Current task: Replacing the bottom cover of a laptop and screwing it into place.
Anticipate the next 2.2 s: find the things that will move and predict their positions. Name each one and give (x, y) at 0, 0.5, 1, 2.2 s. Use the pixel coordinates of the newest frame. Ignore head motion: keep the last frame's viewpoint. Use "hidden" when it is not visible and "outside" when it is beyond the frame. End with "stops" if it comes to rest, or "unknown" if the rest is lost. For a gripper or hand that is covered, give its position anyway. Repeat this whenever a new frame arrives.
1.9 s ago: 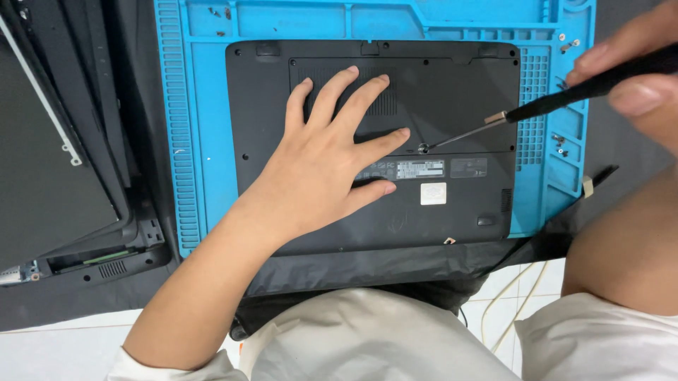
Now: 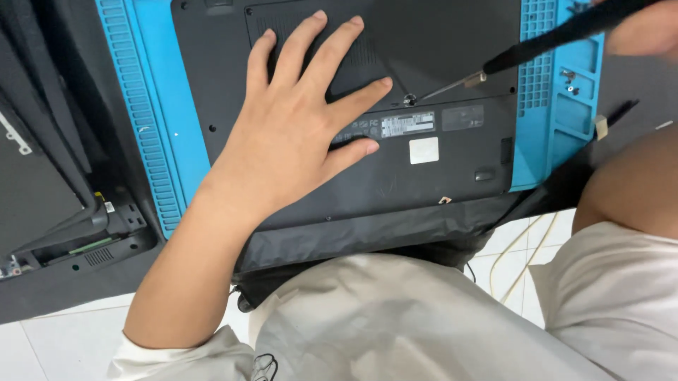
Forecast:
black-handled screwdriver: hidden hidden (555, 57) (542, 33)

